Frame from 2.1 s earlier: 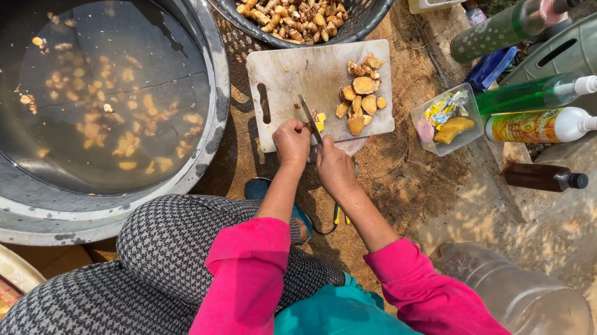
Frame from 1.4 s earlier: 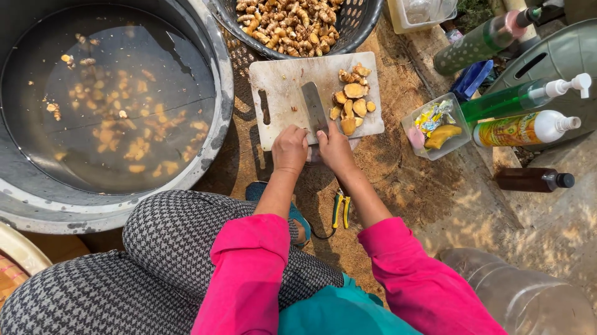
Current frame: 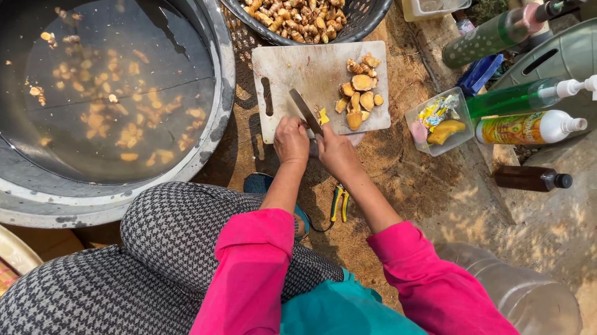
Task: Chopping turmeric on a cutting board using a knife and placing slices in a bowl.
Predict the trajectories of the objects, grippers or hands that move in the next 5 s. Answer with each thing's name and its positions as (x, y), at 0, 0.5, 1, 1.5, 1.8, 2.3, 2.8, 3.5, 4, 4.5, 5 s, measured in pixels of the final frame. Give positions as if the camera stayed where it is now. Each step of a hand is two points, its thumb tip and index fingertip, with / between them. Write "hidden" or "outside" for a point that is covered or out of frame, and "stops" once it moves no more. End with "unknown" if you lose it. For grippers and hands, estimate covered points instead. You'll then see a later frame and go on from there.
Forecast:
cleaver knife with wooden handle: (313, 124) (309, 116) (315, 117) (347, 129) (342, 141) (342, 141) (324, 142) (312, 144) (159, 266) outside outside
small bunch of yellow turmeric slices: (320, 117) (321, 115) (319, 118) (317, 121) (317, 121) (310, 115) (310, 109) (306, 120) (85, 274) outside hidden
left hand: (303, 128)/(301, 126) (300, 121)/(299, 119) (297, 118)/(297, 120) (289, 115)/(285, 119) (291, 114)/(289, 118) (291, 109)/(289, 109) (294, 106)/(292, 105) (281, 79)/(279, 78) outside outside outside
right hand: (318, 137)/(325, 132) (311, 131)/(317, 124) (311, 121)/(312, 114) (341, 129)/(342, 120) (338, 139)/(337, 132) (339, 139)/(341, 133) (325, 137)/(324, 137) (315, 137)/(315, 137) (150, 264)/(150, 252) outside outside

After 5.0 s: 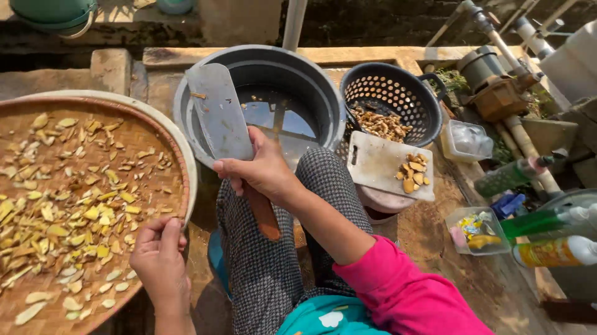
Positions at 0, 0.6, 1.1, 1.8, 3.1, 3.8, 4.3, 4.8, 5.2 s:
cleaver knife with wooden handle: (237, 154) (504, 242) outside outside (433, 231) (422, 226) (424, 226) (386, 176) (364, 163)
yellow turmeric chunk: (391, 172) (391, 172) (391, 172) (391, 172) hidden hidden (385, 177) (347, 163) (353, 169)
left hand: (181, 220)/(179, 217) (482, 241)/(481, 237) (418, 274)/(417, 269) (387, 249)/(392, 247) (397, 170)/(407, 165) (401, 173)/(402, 171) (389, 170)/(395, 164) (354, 156)/(353, 144) (353, 155)/(354, 154)
right hand: (219, 161)/(227, 139) (489, 241)/(499, 228) outside outside (433, 234)/(435, 237) (422, 230)/(425, 232) (424, 229)/(427, 232) (385, 182)/(389, 183) (370, 177)/(371, 173)

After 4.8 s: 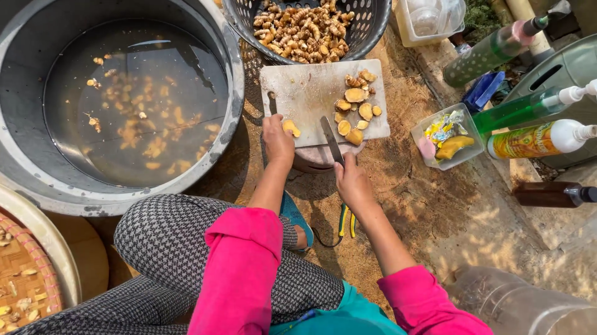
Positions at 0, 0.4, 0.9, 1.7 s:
cleaver knife with wooden handle: (337, 154) (305, 142) stops
yellow turmeric chunk: (291, 128) (299, 126) (300, 125) (303, 132)
left hand: (291, 131)/(284, 117) (290, 127)/(291, 124) (294, 127)/(292, 127) (295, 130)/(295, 127)
right hand: (337, 163)/(343, 161) (319, 160)/(318, 153) (315, 154)/(314, 145) (315, 155)/(317, 151)

